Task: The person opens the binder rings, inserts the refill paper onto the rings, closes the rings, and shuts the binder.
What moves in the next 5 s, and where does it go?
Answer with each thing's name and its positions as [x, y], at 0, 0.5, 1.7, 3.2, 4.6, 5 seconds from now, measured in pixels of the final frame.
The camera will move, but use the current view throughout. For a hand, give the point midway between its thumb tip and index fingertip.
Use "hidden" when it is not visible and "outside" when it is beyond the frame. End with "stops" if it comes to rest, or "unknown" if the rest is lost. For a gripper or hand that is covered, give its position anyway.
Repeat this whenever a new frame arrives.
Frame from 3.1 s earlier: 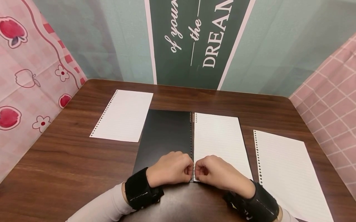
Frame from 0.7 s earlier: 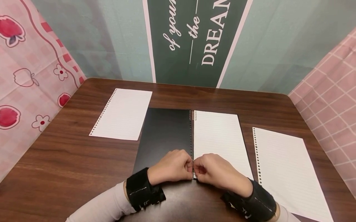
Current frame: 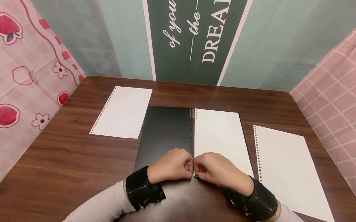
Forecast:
left hand: [192, 176] [192, 176] [195, 171] [190, 171] [194, 165] [201, 164]
right hand: [204, 176] [206, 177] [203, 164] [206, 163] [209, 157] [216, 152]

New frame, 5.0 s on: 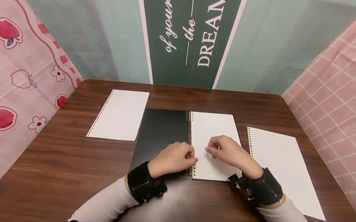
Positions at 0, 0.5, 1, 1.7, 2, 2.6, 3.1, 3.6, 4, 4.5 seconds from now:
left hand: [197, 164] [207, 164] [217, 165] [227, 166] [234, 167] [248, 170] [258, 173] [269, 173] [273, 172] [275, 168]
right hand: [211, 152] [220, 149] [232, 146] [258, 148] [263, 149] [273, 149] [286, 146] [293, 146] [304, 147] [309, 153]

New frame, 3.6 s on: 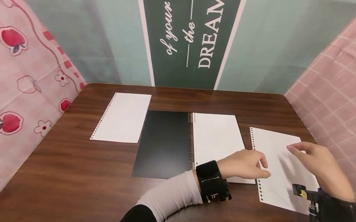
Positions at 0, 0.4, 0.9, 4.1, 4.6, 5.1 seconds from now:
white hole-punched refill paper: [285, 166] [285, 166] [285, 166] [303, 166] [301, 164] [299, 162]
left hand: [272, 174] [276, 173] [278, 169] [269, 151] [269, 148] [275, 157]
right hand: [297, 146] [308, 147] [314, 153] [337, 159] unknown

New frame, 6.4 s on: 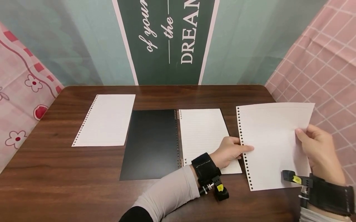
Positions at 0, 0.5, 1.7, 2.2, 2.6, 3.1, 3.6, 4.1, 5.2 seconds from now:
white hole-punched refill paper: [274, 146] [268, 141] [247, 132] [237, 130] [230, 131] [222, 133] [212, 134] [210, 134] [208, 134]
left hand: [257, 150] [247, 146] [231, 136] [220, 133] [214, 133] [196, 136] [187, 138] [187, 138] [191, 138]
right hand: [301, 131] [294, 129] [274, 119] [264, 124] [257, 126] [246, 126] [237, 129] [236, 128] [232, 125]

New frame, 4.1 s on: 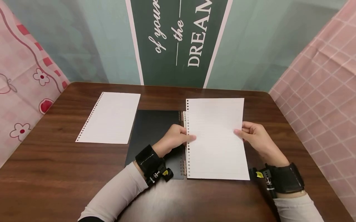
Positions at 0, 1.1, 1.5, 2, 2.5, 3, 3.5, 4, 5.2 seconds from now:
white hole-punched refill paper: [215, 138] [213, 137] [213, 137] [213, 138] [212, 138] [210, 140] [209, 142] stops
left hand: [192, 140] [196, 140] [196, 140] [194, 136] [191, 135] [190, 135] [190, 136] [190, 135] [189, 117]
right hand: [241, 133] [236, 130] [236, 131] [236, 132] [235, 131] [236, 126] [227, 132] [218, 137] [217, 140]

